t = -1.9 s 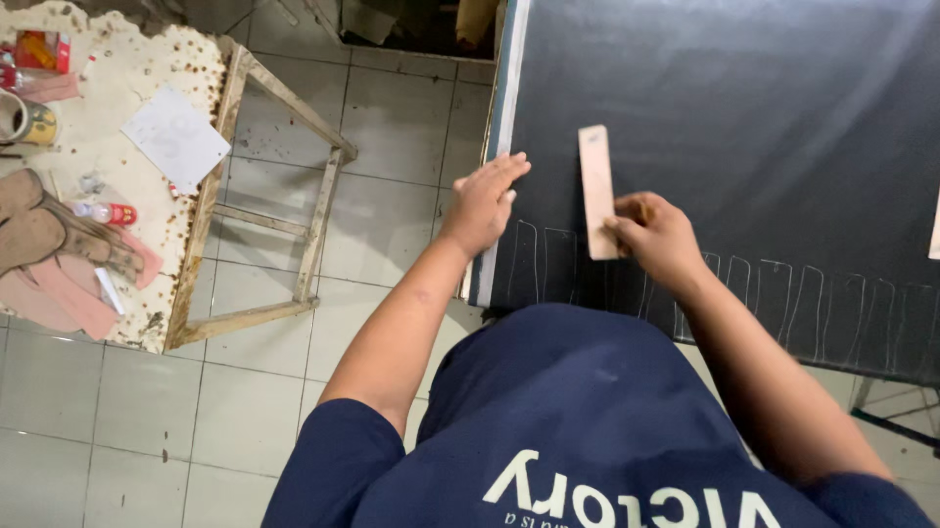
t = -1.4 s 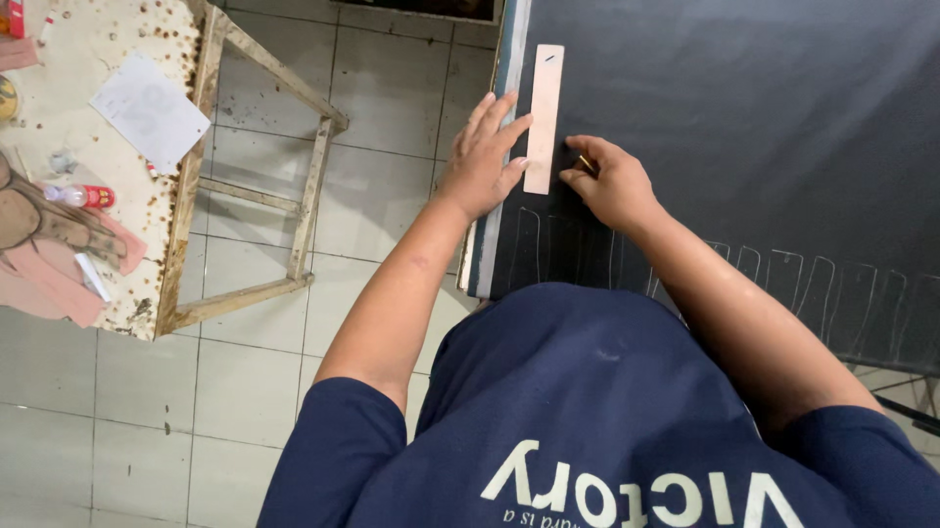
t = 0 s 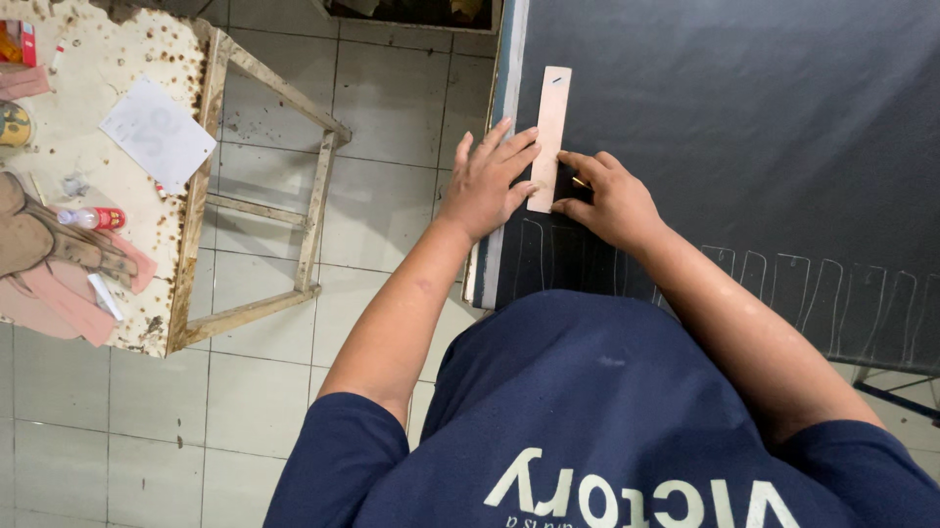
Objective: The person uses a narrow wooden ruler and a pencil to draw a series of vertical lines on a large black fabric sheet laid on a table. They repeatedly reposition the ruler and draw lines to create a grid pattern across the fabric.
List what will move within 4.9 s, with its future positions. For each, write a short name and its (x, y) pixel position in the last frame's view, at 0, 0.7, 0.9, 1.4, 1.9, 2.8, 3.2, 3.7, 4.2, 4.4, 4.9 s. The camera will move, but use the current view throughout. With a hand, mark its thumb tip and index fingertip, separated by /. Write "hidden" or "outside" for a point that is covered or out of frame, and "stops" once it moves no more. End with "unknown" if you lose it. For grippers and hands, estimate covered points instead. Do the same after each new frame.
thin gold marking pencil: (580, 182) (573, 181) (573, 183) (566, 192) (565, 195) (565, 195) (562, 163) (509, 197) (509, 201) (513, 183) (508, 182)
left hand: (534, 190)/(539, 148) (529, 192)/(533, 152) (528, 193)/(532, 153) (525, 195)/(531, 159) (523, 197)/(530, 160) (523, 197)/(527, 159) (526, 187)/(536, 164) (569, 233)/(561, 221) (570, 235)/(561, 221) (574, 228)/(566, 213) (574, 230)/(566, 213)
right hand: (556, 206)/(562, 153) (557, 200)/(554, 156) (554, 201)/(553, 158) (543, 218)/(552, 165) (541, 220)/(549, 167) (547, 215)/(547, 166) (567, 167)/(559, 160) (508, 189)/(513, 181) stops

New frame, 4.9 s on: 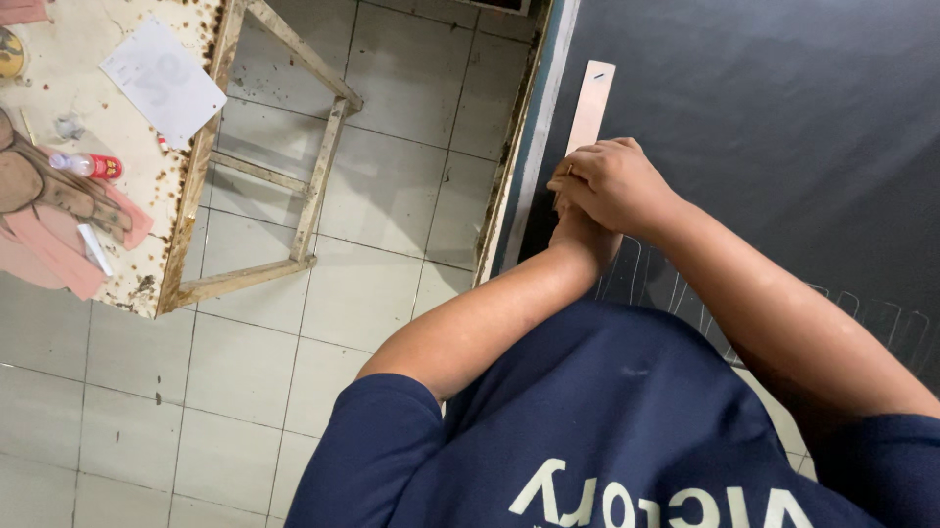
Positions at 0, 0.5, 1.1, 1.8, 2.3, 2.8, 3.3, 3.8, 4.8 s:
pale pink narrow ruler strip: (585, 132) (588, 112) (591, 132) (586, 136) (577, 137) (578, 138) (603, 142) stops
thin gold marking pencil: (561, 180) (581, 123) (608, 45) (604, 162) (584, 216) (622, 197) hidden hidden hidden
left hand: (608, 228)/(600, 211) (607, 202)/(596, 177) (601, 176)/(594, 167) (572, 186)/(584, 153) (562, 190)/(572, 162) (557, 191)/(573, 145) (576, 198)/(599, 135) (575, 201)/(597, 144) (577, 212)/(591, 153)
right hand: (557, 184)/(559, 183) (563, 150)/(567, 148) (612, 36)/(614, 39) (609, 163)/(613, 160) (585, 223)/(587, 215) (612, 197)/(607, 189) (596, 222)/(611, 172) (595, 223)/(611, 173) (666, 122)/(660, 115)

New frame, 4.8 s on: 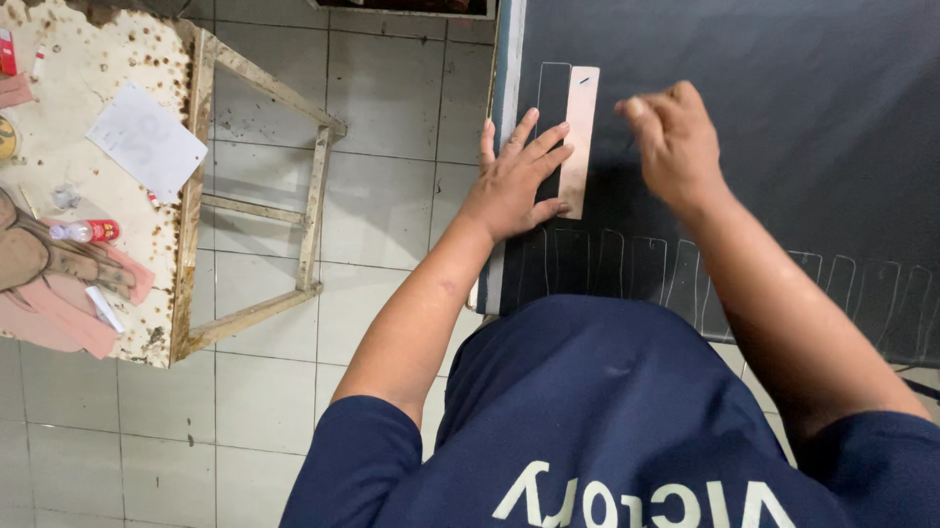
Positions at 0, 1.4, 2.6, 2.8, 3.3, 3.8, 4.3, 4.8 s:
pale pink narrow ruler strip: (577, 142) (575, 144) (596, 145) stops
thin gold marking pencil: hidden (590, 204) (619, 208) (618, 209) (618, 206) (625, 170) (639, 46) (638, 61)
left hand: (563, 209)/(567, 151) (564, 211)/(567, 151) (578, 208)/(587, 150) stops
right hand: (632, 114)/(626, 107) (603, 210)/(602, 203) (601, 233)/(608, 185) (600, 234)/(606, 189) (598, 233)/(605, 189) (630, 176)/(625, 166) (642, 37)/(631, 37) (650, 49)/(655, 49)

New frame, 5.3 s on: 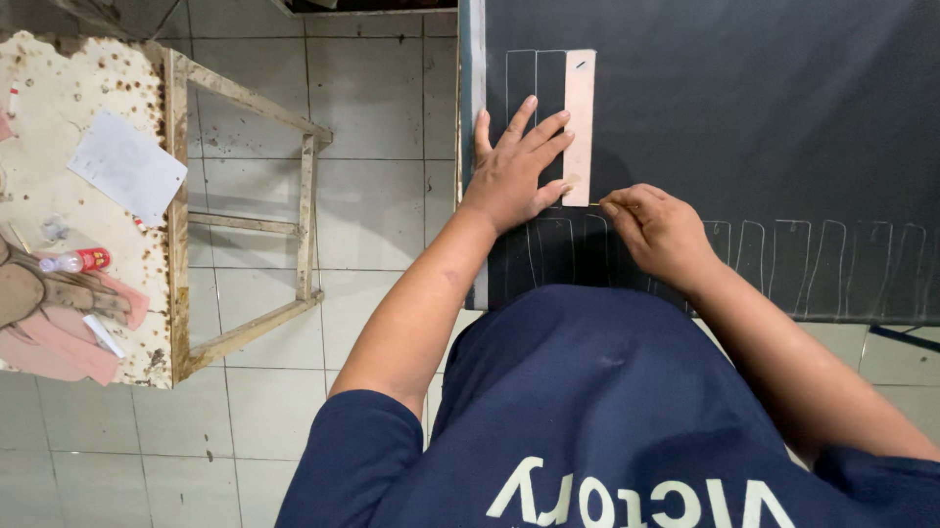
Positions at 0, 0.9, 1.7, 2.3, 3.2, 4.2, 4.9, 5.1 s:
pale pink narrow ruler strip: (579, 128) (604, 126) (606, 125) (610, 124) (611, 121) (608, 118) stops
thin gold marking pencil: (599, 204) (637, 178) (630, 185) (631, 128) (631, 32) (631, 191) (620, 195) (598, 199)
left hand: (566, 192)/(571, 138) (589, 187)/(596, 130) (592, 190)/(600, 129) (596, 187)/(602, 126) (597, 189)/(607, 130) (593, 184)/(604, 127) stops
right hand: (607, 208)/(606, 201) (625, 193)/(627, 165) (610, 202)/(619, 166) (633, 177)/(631, 158) (638, 21)/(628, 23) (639, 197)/(637, 190) (630, 202)/(625, 192) (613, 206)/(607, 195)

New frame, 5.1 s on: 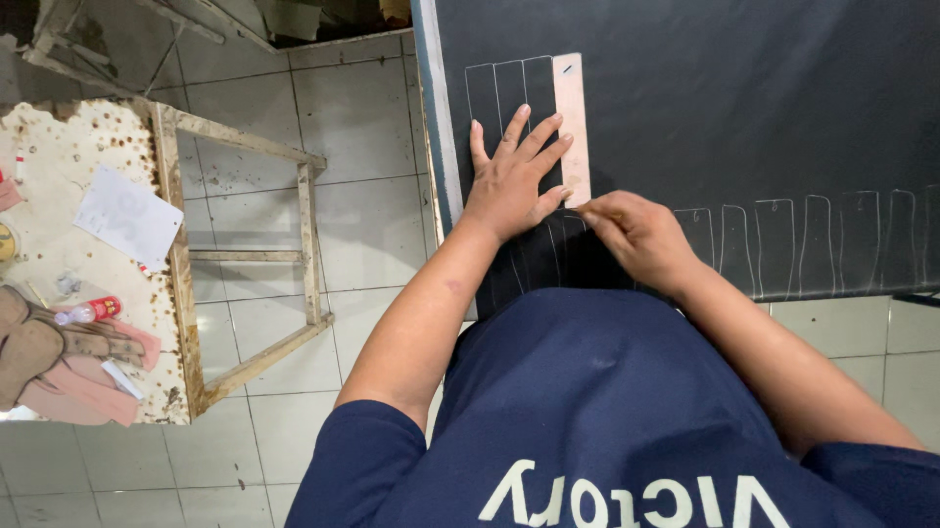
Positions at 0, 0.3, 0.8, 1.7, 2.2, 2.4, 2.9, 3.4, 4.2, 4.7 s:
pale pink narrow ruler strip: (573, 131) (591, 129) (607, 124) (603, 127) (605, 126) stops
thin gold marking pencil: (577, 214) (639, 180) (632, 185) (627, 190) (670, 90) (632, 57) (621, 37) (630, 92) (626, 198) (733, 169)
left hand: (566, 196)/(570, 140) (582, 193)/(584, 133) (597, 185)/(598, 129) (594, 189)/(594, 132) (596, 191)/(604, 142) (596, 192)/(602, 145) (595, 194)/(604, 143) (600, 191)/(608, 140) (599, 183)/(607, 132) (605, 178)/(601, 118)
right hand: (593, 219)/(586, 209) (634, 189)/(629, 173) (618, 202)/(623, 167) (615, 203)/(618, 170) (671, 79)/(665, 82) (641, 46)/(632, 46) (617, 28)/(614, 34) (635, 88)/(640, 81) (628, 202)/(628, 194) (727, 179)/(730, 163)

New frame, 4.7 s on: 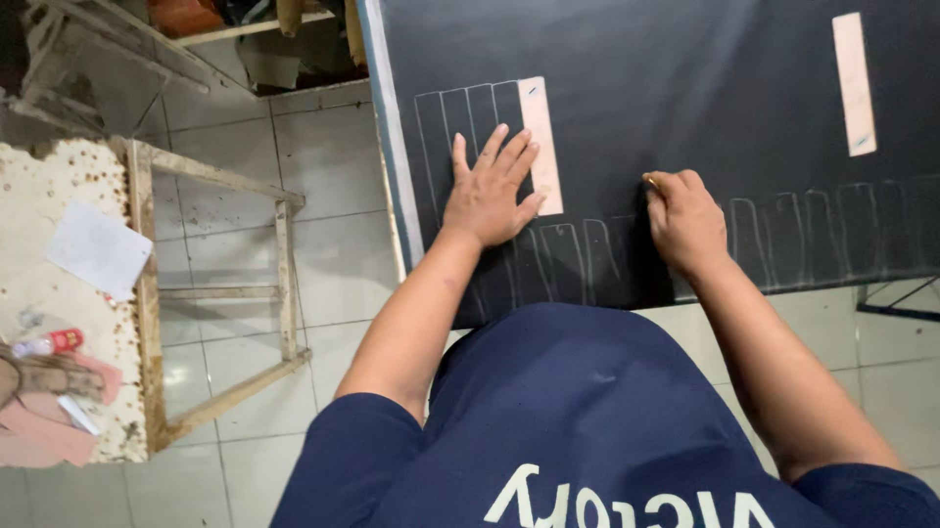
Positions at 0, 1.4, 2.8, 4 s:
pale pink narrow ruler strip: (540, 145) (579, 129) (575, 154) (575, 155)
thin gold marking pencil: (651, 182) hidden (602, 186) (605, 104)
left hand: (542, 195)/(535, 143) (546, 196)/(531, 139) (566, 201)/(565, 153) (577, 209)/(572, 159)
right hand: (647, 191)/(648, 177) (593, 64)/(594, 48) (593, 206)/(590, 169) (610, 97)/(604, 96)

